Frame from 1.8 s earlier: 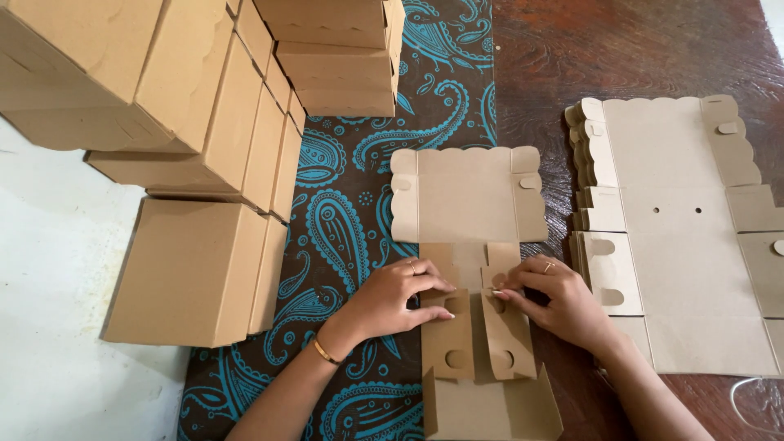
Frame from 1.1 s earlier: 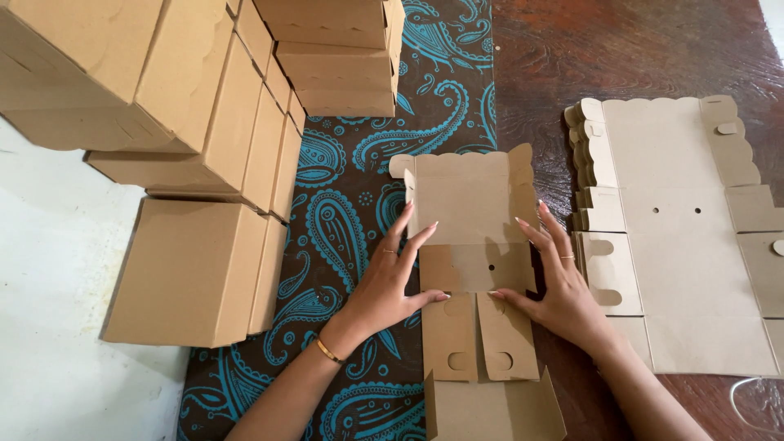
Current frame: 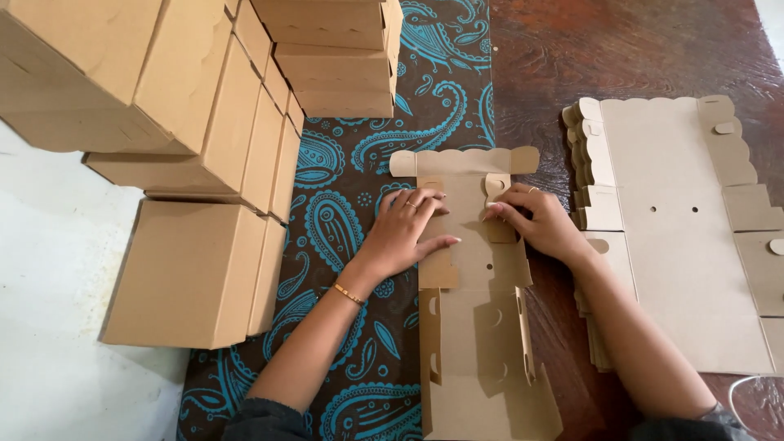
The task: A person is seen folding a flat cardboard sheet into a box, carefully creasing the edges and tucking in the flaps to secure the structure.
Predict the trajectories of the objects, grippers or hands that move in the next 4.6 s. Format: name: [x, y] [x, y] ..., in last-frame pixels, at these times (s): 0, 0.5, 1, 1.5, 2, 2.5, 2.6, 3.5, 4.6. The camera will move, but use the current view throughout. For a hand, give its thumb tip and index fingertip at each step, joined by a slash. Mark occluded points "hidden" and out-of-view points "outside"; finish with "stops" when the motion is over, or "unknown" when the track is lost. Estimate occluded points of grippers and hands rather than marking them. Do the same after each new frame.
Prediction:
left hand: [454, 238]/[441, 214] [445, 227]/[391, 162] [442, 226]/[424, 175] [440, 224]/[428, 184] [427, 202]/[425, 169] [406, 187]/[406, 173] [417, 193]/[415, 174] [419, 191]/[426, 179] [413, 186]/[419, 202]
right hand: [490, 210]/[490, 216] [492, 205]/[526, 156] [488, 212]/[492, 176] [497, 210]/[500, 173] [512, 200]/[513, 160] [513, 193]/[511, 177] [512, 192]/[513, 168] [526, 184]/[507, 180] [513, 194]/[496, 183]

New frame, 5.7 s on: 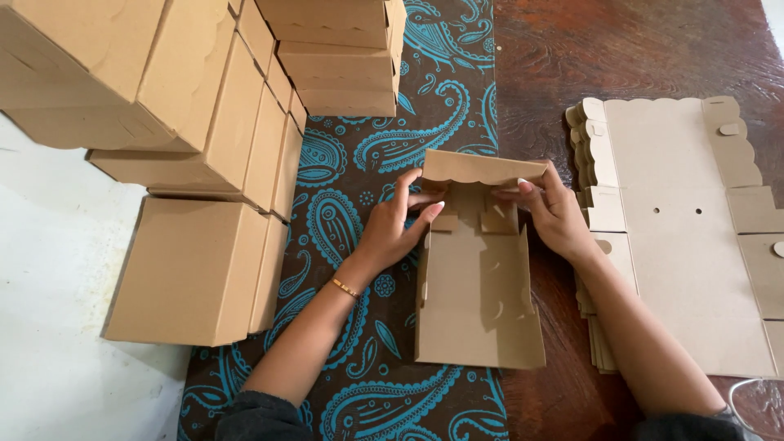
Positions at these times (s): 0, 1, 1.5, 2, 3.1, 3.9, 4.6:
brown cardboard box blank with scalloped edges: [478, 257] [468, 247] [456, 243] [472, 218] [474, 211] [477, 202] [472, 222]
left hand: [437, 207]/[423, 172] [417, 188]/[414, 211] [419, 191]/[431, 207] [429, 208]/[421, 195] [443, 210]/[427, 160] [451, 219]/[434, 210] [439, 212]/[448, 186]
right hand: [516, 182]/[513, 175] [517, 201]/[497, 177] [501, 208]/[495, 176] [492, 212]/[504, 161] [501, 212]/[517, 181] [517, 200]/[533, 178] [516, 198]/[483, 181]

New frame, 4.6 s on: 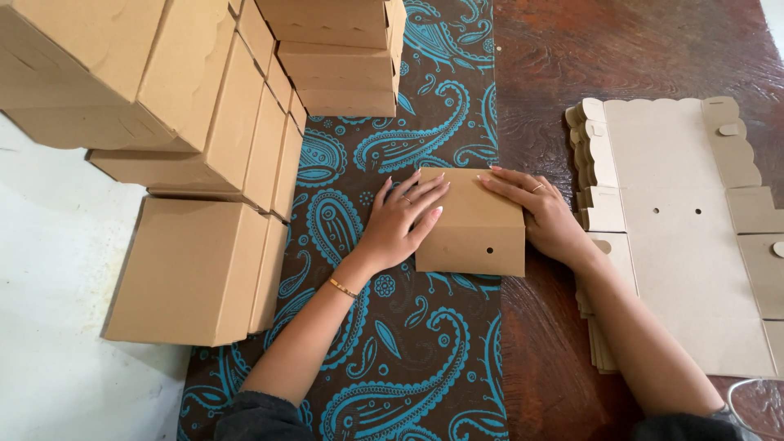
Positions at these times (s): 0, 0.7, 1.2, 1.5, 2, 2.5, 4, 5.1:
brown cardboard box blank with scalloped edges: [472, 222] [466, 223] [471, 205] [471, 196] [474, 200] [475, 230] [483, 292] [483, 288]
left hand: [438, 212]/[447, 187] [449, 227]/[413, 175] [436, 208]/[418, 160] [420, 207]/[426, 183] [426, 211]/[451, 210] [415, 190]/[407, 168] [492, 274]/[447, 274] [498, 151]/[492, 138]
right hand: [516, 198]/[482, 181] [477, 226]/[516, 169] [494, 199]/[533, 152] [520, 197]/[524, 192] [576, 251]/[549, 189] [542, 167]/[527, 164] [491, 207]/[509, 194] [524, 174]/[535, 170]

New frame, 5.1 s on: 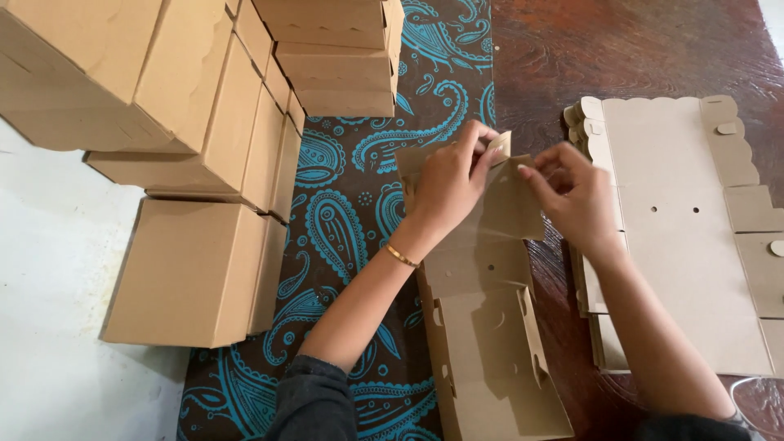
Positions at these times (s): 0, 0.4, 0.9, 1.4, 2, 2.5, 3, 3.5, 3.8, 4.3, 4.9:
brown cardboard box blank with scalloped edges: [481, 288] [481, 278] [479, 272] [478, 269] [475, 266] [478, 266] [520, 220] [516, 223] [503, 211] [503, 229] [510, 229]
left hand: [495, 151]/[490, 137] [501, 140]/[509, 118] [502, 142]/[518, 122] [502, 144]/[526, 122] [500, 149]/[508, 118] [514, 172]/[522, 129] [427, 97]/[421, 69] [470, 129]/[411, 64] [463, 112]/[401, 42] [515, 156]/[536, 113] [499, 166]/[535, 115]
right hand: [522, 173]/[533, 170] [542, 125]/[548, 139] [546, 112]/[549, 141] [535, 118]/[546, 140] [524, 128]/[531, 133] [522, 134]/[518, 109] [629, 96]/[627, 83] [613, 94]/[607, 83] [603, 87]/[629, 79] [561, 129]/[540, 136] [530, 140]/[547, 151]

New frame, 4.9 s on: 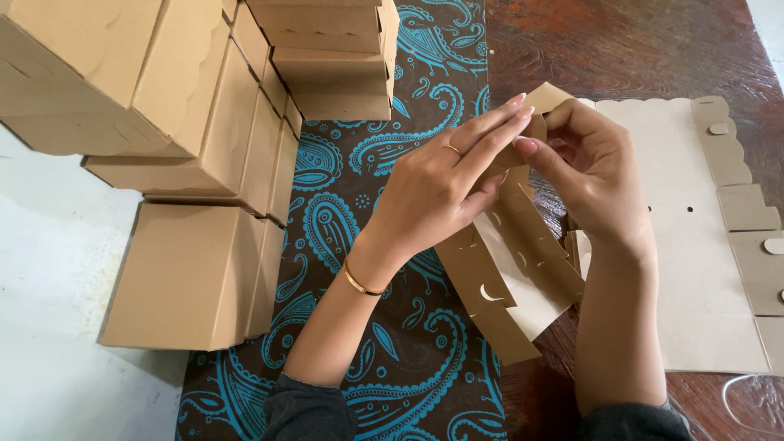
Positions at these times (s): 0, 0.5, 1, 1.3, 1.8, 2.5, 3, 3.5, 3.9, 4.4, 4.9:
brown cardboard box blank with scalloped edges: [502, 227] [505, 227] [509, 220] [517, 220] [517, 218] [511, 215] [513, 205] [512, 202] [510, 185] stops
left hand: [493, 166]/[526, 116] [485, 166]/[515, 115] [486, 153]/[503, 125] [483, 154]/[505, 126] [474, 151]/[503, 124] [479, 136]/[469, 145] [486, 133]/[473, 143] [492, 138]/[472, 146] [493, 139]/[477, 153] [495, 138]/[472, 155] [491, 139]/[483, 143]
right hand: [522, 140]/[539, 151] [540, 126]/[552, 139] [550, 120]/[561, 137] [559, 117]/[567, 136] [563, 116]/[573, 138] [516, 131]/[520, 131] [504, 145]/[509, 146] [502, 144]/[512, 150] [516, 145]/[516, 129] [515, 143]/[508, 143] [520, 139]/[515, 127]

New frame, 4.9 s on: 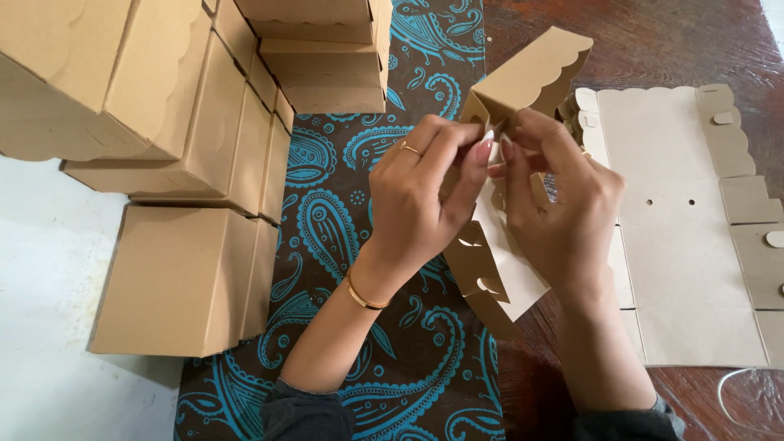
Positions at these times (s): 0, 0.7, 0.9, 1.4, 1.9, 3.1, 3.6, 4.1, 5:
brown cardboard box blank with scalloped edges: [505, 190] [505, 190] [507, 186] [521, 172] [468, 122] [491, 166] [473, 141] [473, 129] [485, 134]
left hand: [488, 144]/[479, 146] [490, 138]/[486, 129] [493, 141]/[481, 125] [511, 159]/[457, 64] [372, 80]/[351, 45] [443, 111]/[442, 86] [453, 120]/[440, 74] [484, 143]/[485, 100] [499, 151]/[503, 121]
right hand: [519, 141]/[513, 128] [517, 140]/[511, 132] [511, 150]/[499, 134] [527, 142]/[561, 61] [540, 175]/[632, 35] [495, 208]/[485, 121] [549, 144]/[579, 168] [540, 144]/[541, 157] [538, 143]/[550, 156]

